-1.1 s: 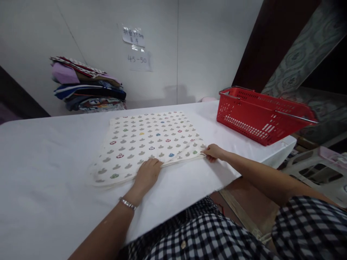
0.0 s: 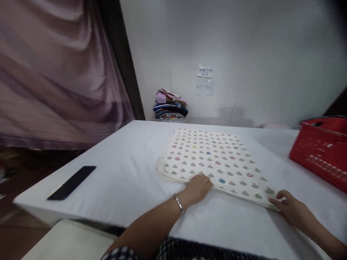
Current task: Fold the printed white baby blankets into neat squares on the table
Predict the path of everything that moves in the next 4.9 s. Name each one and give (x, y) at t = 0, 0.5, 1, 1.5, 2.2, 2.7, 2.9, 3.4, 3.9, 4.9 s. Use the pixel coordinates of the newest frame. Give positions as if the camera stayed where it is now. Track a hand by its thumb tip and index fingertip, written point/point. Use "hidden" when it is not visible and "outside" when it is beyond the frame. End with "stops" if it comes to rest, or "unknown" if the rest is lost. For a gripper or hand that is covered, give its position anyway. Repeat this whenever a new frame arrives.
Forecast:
white printed baby blanket: (210, 159) (211, 158) (211, 158) (211, 158) (207, 154) stops
left hand: (209, 186)/(209, 188) (209, 188)/(210, 188) (187, 181)/(190, 180) (160, 166)/(161, 165) (159, 165)/(158, 167) (157, 163)/(159, 166) (158, 165)/(159, 168) (160, 163)/(161, 166) (160, 165)/(159, 167) (158, 166)/(158, 166)
right hand: (268, 197)/(275, 202) (241, 203)/(236, 185) (234, 207)/(228, 187) (178, 177)/(174, 174) (166, 166)/(163, 165) (164, 161)/(164, 163) (163, 161)/(163, 161) (163, 160)/(163, 159) (164, 162)/(165, 157) (168, 162)/(167, 151)

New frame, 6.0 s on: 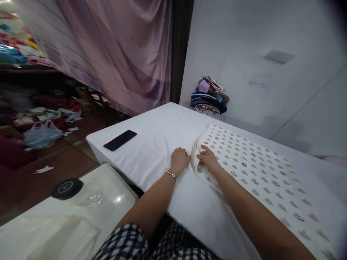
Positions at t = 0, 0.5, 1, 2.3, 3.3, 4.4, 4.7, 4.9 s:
white printed baby blanket: (246, 165) (245, 164) (244, 163) (245, 164) (234, 158) stops
left hand: (189, 156)/(187, 157) (191, 153)/(190, 152) (192, 155)/(193, 149) (184, 157)/(186, 155) (185, 158)/(185, 156) (185, 158)/(187, 152) stops
right hand: (197, 156)/(200, 146) (197, 156)/(199, 146) (194, 155)/(196, 144) (207, 157)/(203, 154) (200, 143)/(198, 143) stops

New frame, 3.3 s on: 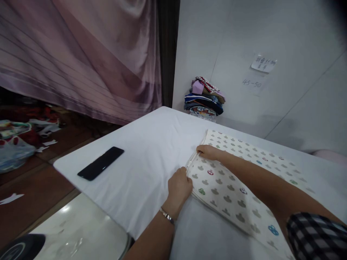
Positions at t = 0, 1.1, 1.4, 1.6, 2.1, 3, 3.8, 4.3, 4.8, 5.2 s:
right hand: (201, 154)/(198, 155) (200, 155)/(198, 156) (201, 156)/(199, 157) (200, 156)/(198, 157) (199, 156)/(197, 158) (200, 155)/(197, 156) (202, 150)/(198, 146) (205, 145)/(203, 147) (204, 143)/(203, 144) (203, 146)/(198, 146)

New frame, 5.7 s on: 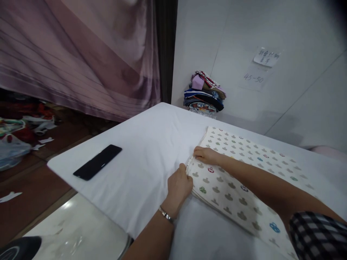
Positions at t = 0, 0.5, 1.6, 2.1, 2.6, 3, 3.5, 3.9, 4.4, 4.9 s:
white printed baby blanket: (245, 171) (246, 171) (244, 169) (243, 168) (244, 168) (243, 167) (244, 167) (249, 171) (257, 181) (248, 175)
left hand: (186, 177)/(186, 172) (187, 177)/(189, 166) (186, 177)/(188, 171) (186, 177)/(188, 170) (185, 179)/(188, 171) (185, 178)/(188, 169) (185, 178)/(187, 169) (185, 177)/(187, 169) (185, 175)/(187, 167) (189, 173)/(187, 165)
right hand: (196, 158)/(193, 159) (195, 156)/(193, 158) (207, 138)/(205, 139) (206, 136)/(202, 137) (207, 134)/(208, 132) (207, 133)/(207, 130) (206, 134)/(206, 131) (200, 158)/(201, 150) (199, 186)/(199, 170) outside/(247, 230)

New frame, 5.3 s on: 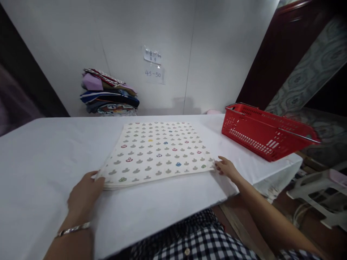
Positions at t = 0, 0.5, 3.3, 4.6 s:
white printed baby blanket: (160, 148) (159, 148) (169, 149) (169, 150)
left hand: (99, 177)/(97, 174) (100, 177)/(98, 174) (99, 194)/(111, 180) (91, 160)/(91, 164)
right hand: (215, 161)/(216, 157) (210, 159)/(213, 167) (218, 174)/(212, 166) (220, 142)/(217, 143)

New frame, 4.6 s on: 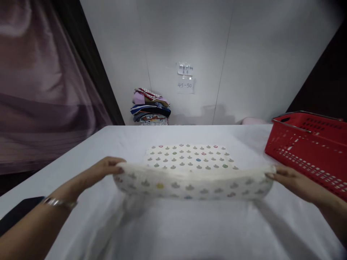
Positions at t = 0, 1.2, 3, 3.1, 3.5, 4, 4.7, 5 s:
white printed baby blanket: (191, 172) (187, 161) (186, 161) (187, 160) (189, 170) stops
left hand: (123, 170)/(124, 173) (153, 146)/(152, 147) (145, 163)/(141, 165) (145, 163)/(140, 163) (143, 173)/(138, 172) (178, 163)/(177, 156) (167, 159)/(163, 153) (160, 167)/(157, 160)
right hand: (265, 173)/(259, 172) (220, 144)/(221, 143) unknown

